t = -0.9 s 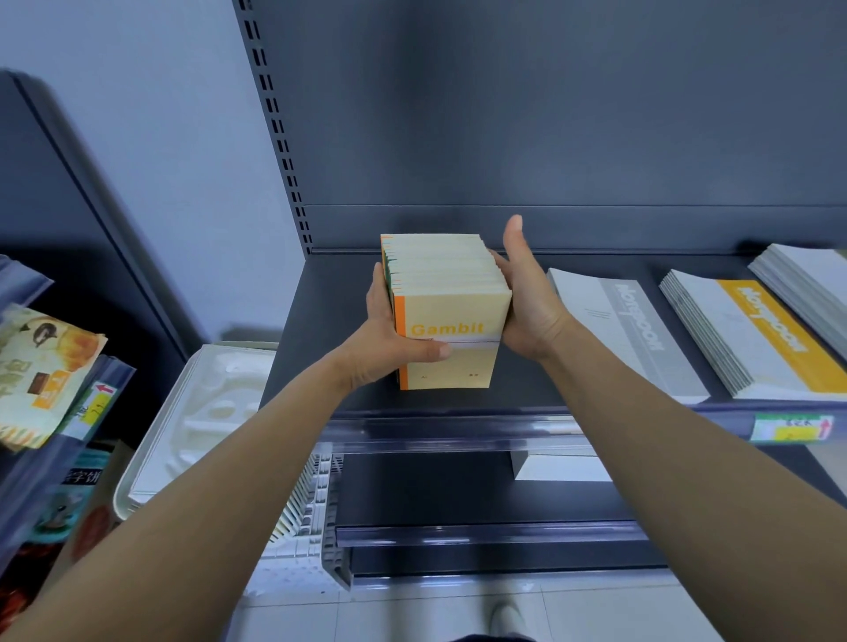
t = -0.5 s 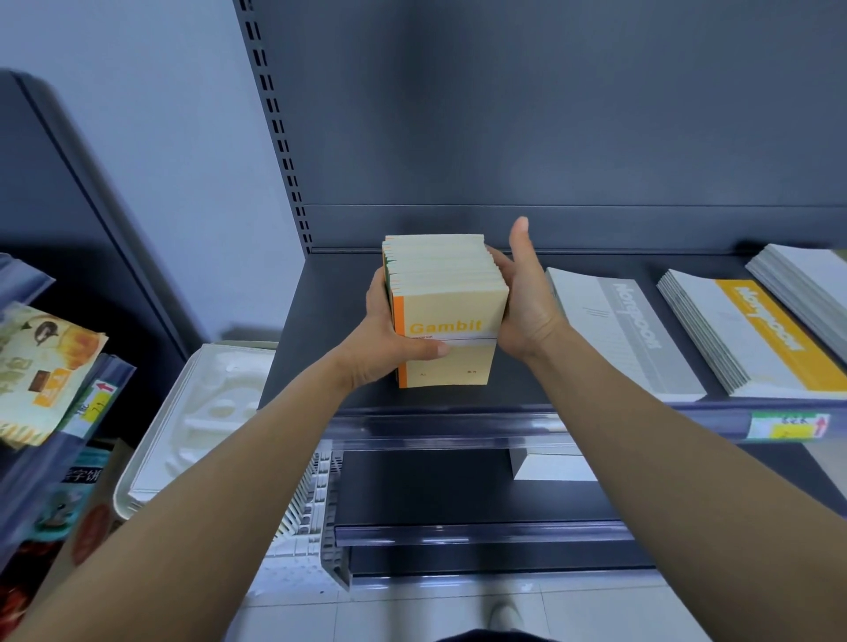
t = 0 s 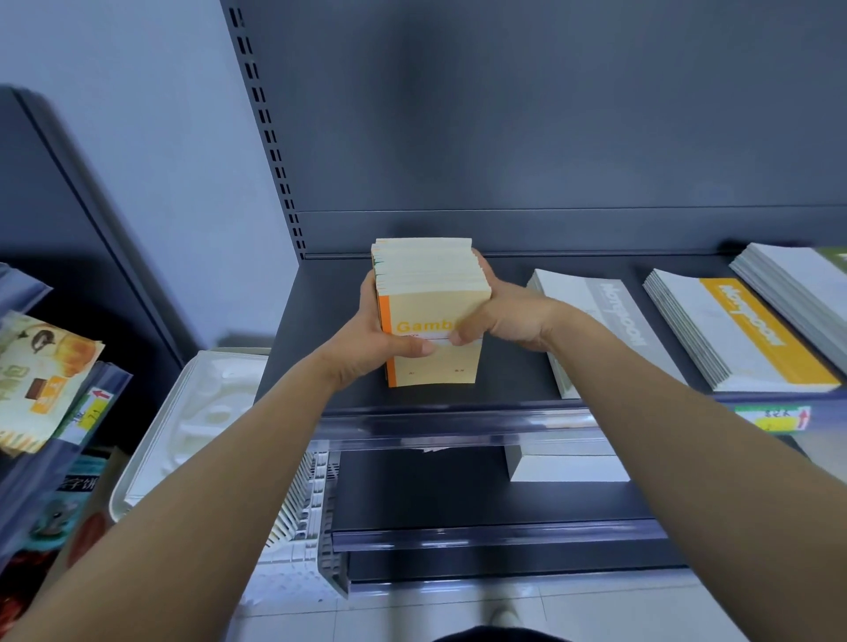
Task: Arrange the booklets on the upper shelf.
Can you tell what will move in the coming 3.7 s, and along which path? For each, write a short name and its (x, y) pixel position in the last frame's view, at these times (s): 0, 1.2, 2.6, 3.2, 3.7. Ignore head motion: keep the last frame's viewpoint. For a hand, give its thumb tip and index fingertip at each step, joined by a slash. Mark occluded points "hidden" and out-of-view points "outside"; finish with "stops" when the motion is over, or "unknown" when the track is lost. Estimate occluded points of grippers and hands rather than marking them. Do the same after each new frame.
stack of yellow Gambit booklets: (430, 308) (463, 316) (465, 333) stops
left hand: (435, 353)/(405, 279) (469, 280)/(450, 317) (458, 300)/(445, 326) (468, 303)/(457, 328) (462, 312)/(456, 322)
right hand: (454, 347)/(441, 259) (475, 283)/(472, 293) (458, 281)/(465, 307) (462, 295)/(464, 312) (455, 301)/(458, 309)

